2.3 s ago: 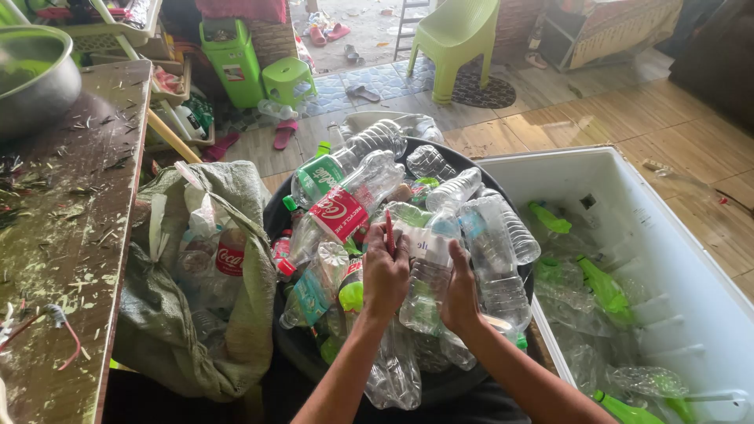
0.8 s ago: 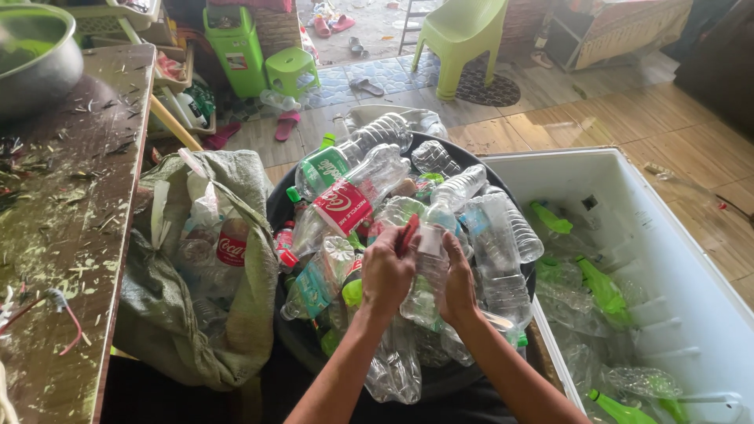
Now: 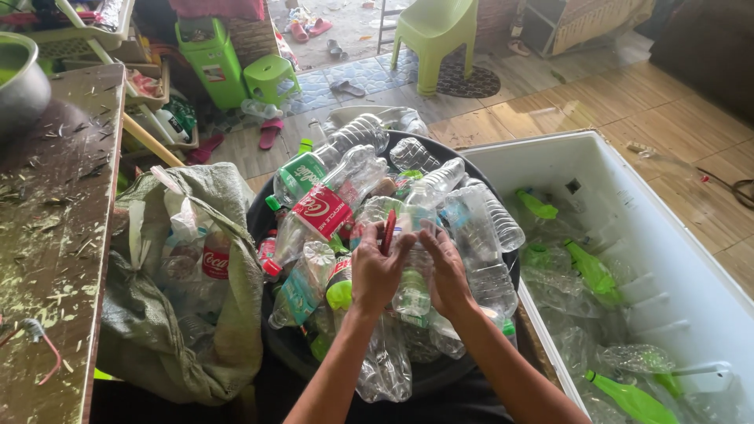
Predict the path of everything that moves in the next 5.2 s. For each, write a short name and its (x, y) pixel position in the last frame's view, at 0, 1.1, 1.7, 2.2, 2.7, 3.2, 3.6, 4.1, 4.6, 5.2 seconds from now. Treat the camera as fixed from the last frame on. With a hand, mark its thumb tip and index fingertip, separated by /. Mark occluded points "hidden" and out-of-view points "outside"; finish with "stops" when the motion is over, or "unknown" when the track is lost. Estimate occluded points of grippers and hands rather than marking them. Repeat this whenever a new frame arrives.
red utility cutter: (389, 232) (388, 237) (401, 247) (391, 236) (388, 235) (398, 236) (405, 244) (394, 246) (386, 246) (391, 256)
clear ribbed plastic bottle: (415, 257) (423, 256) (433, 258) (433, 252) (429, 262) (426, 265) (427, 255) (414, 258) stops
left hand: (420, 235)/(399, 232) (390, 249)/(387, 229) (398, 267)/(393, 259) (394, 244)/(394, 242) (398, 238)/(403, 235) (409, 243)/(411, 239) (422, 246)/(409, 233) (410, 246)/(398, 231) (411, 246)/(394, 231) (407, 258)/(385, 240)
right hand: (427, 233)/(425, 224) (440, 231)/(428, 232) (460, 229)/(435, 222) (456, 227)/(440, 211) (460, 229)/(442, 220) (451, 234)/(436, 220) (455, 233)/(440, 227) (425, 245)/(432, 220) (414, 244)/(420, 217) (417, 249)/(415, 234)

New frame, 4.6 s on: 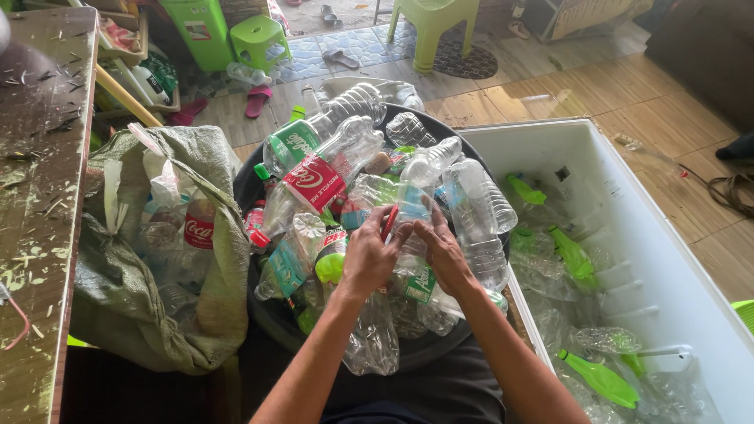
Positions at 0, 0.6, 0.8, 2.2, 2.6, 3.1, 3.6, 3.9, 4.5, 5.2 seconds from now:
clear ribbed plastic bottle: (411, 233) (413, 234) (413, 233) (424, 223) (443, 223) (534, 182) (530, 244) (521, 257) (517, 267) (514, 272)
left hand: (415, 224)/(397, 208) (410, 236)/(387, 217) (412, 237)/(388, 219) (398, 235)/(387, 218) (403, 239)/(395, 226) (401, 239)/(393, 224) (404, 243)/(395, 226) stops
right hand: (417, 222)/(424, 195) (419, 228)/(416, 213) (421, 227)/(418, 211) (438, 222)/(447, 188) (421, 240)/(440, 197) (560, 201)/(555, 202) (530, 241)/(546, 252) (515, 259)/(537, 263) (509, 261)/(529, 262) (510, 262)/(524, 263)

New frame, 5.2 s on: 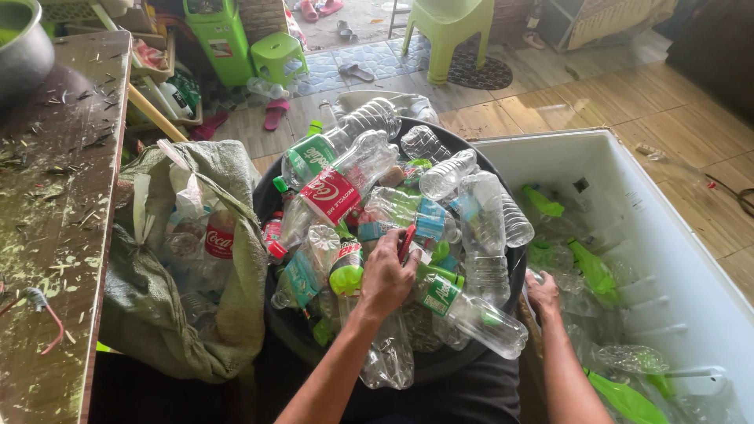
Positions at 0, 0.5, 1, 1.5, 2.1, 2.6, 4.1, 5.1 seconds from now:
red utility cutter: (406, 243) (410, 243) (415, 245) (413, 242) (415, 245) (414, 248) (413, 245) (435, 255)
left hand: (420, 251)/(410, 234) (423, 252)/(416, 237) (417, 256)/(410, 216) (420, 250)/(409, 217) (422, 252)/(411, 223) (421, 257)/(412, 225) (419, 252)/(412, 225) (441, 270)/(435, 246)
right hand: (528, 269)/(543, 271) (528, 269)/(543, 270) (523, 274)/(527, 270) (522, 275)/(528, 272) (522, 285)/(530, 277) (522, 284)/(530, 278) (523, 271)/(523, 261) (450, 332)/(467, 281)

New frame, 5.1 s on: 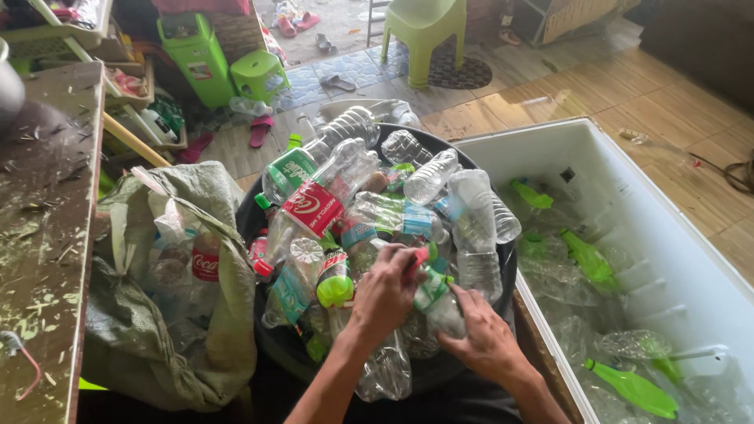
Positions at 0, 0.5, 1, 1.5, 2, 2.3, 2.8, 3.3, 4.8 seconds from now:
red utility cutter: (417, 260) (380, 228) (385, 221) (397, 221) (397, 227) stops
clear bottle with green label: (443, 310) (427, 279) (418, 282) (421, 284) (417, 280) (415, 284) stops
green bottle cap: hidden (401, 209) (404, 217) (415, 220) (416, 225) stops
left hand: (424, 274)/(416, 251) (408, 222)/(413, 223) (413, 224)/(417, 210) (422, 225)/(430, 208) (425, 236)/(421, 218) (419, 233)/(423, 217) (418, 231)/(417, 208) (426, 236)/(414, 225) (432, 236)/(416, 217)
right hand: (439, 336)/(454, 283) (422, 279)/(421, 248) (409, 290)/(409, 270) (410, 290)/(411, 270) (409, 290)/(405, 266) (406, 290)/(403, 264) (406, 290)/(404, 266) (406, 291)/(404, 268) (401, 295)/(402, 276)

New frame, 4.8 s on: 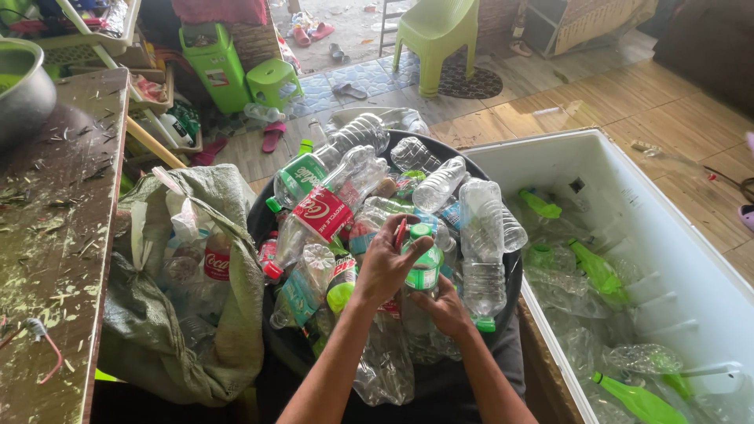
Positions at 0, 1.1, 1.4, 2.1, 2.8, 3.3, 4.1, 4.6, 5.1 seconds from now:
red utility cutter: (399, 233) (400, 232) (400, 231) (402, 229) (394, 233) (401, 244) (420, 241) (412, 233) (411, 237)
clear bottle with green label: (421, 290) (420, 289) (419, 290) (420, 288) (427, 283) (433, 283) (436, 270) (432, 262) (432, 262)
left hand: (438, 240)/(423, 221) (436, 237)/(421, 226) (436, 234)/(423, 225) (431, 235)/(412, 227) (406, 230)/(410, 236) (412, 255)/(401, 247) (428, 246)/(428, 255) (411, 249)/(413, 230) (411, 255)/(412, 229)
right hand: (408, 299)/(409, 281) (408, 299)/(410, 281) (407, 298)/(408, 282) (414, 295)/(412, 274) (437, 281)/(428, 258) (462, 273)/(443, 263) (452, 240)/(448, 240) (460, 243)/(437, 239) (455, 245)/(434, 239)

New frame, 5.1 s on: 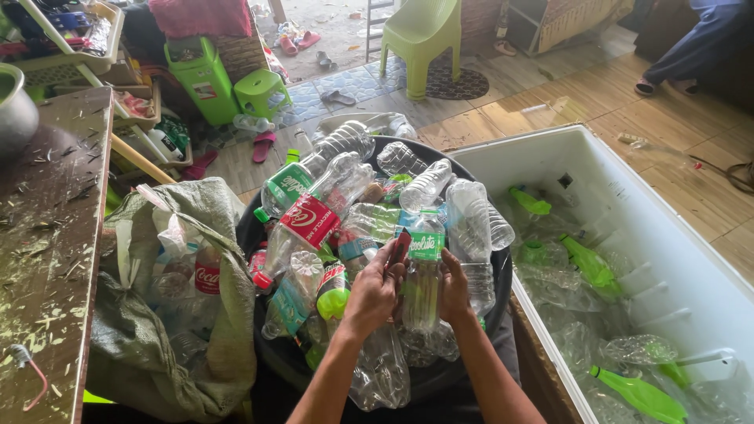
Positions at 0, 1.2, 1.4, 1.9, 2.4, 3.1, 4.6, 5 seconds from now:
left hand: (400, 265)/(400, 239) (397, 268)/(400, 242) (423, 274)/(410, 236) (414, 256)/(417, 263) (411, 251)/(413, 260) (415, 254)/(411, 265) (413, 263)/(410, 269) (413, 263)/(410, 271)
right hand: (445, 251)/(425, 247) (446, 245)/(429, 237) (449, 243)/(423, 239) (442, 243)/(428, 236) (427, 259)/(437, 236) (444, 239)/(420, 239) stops

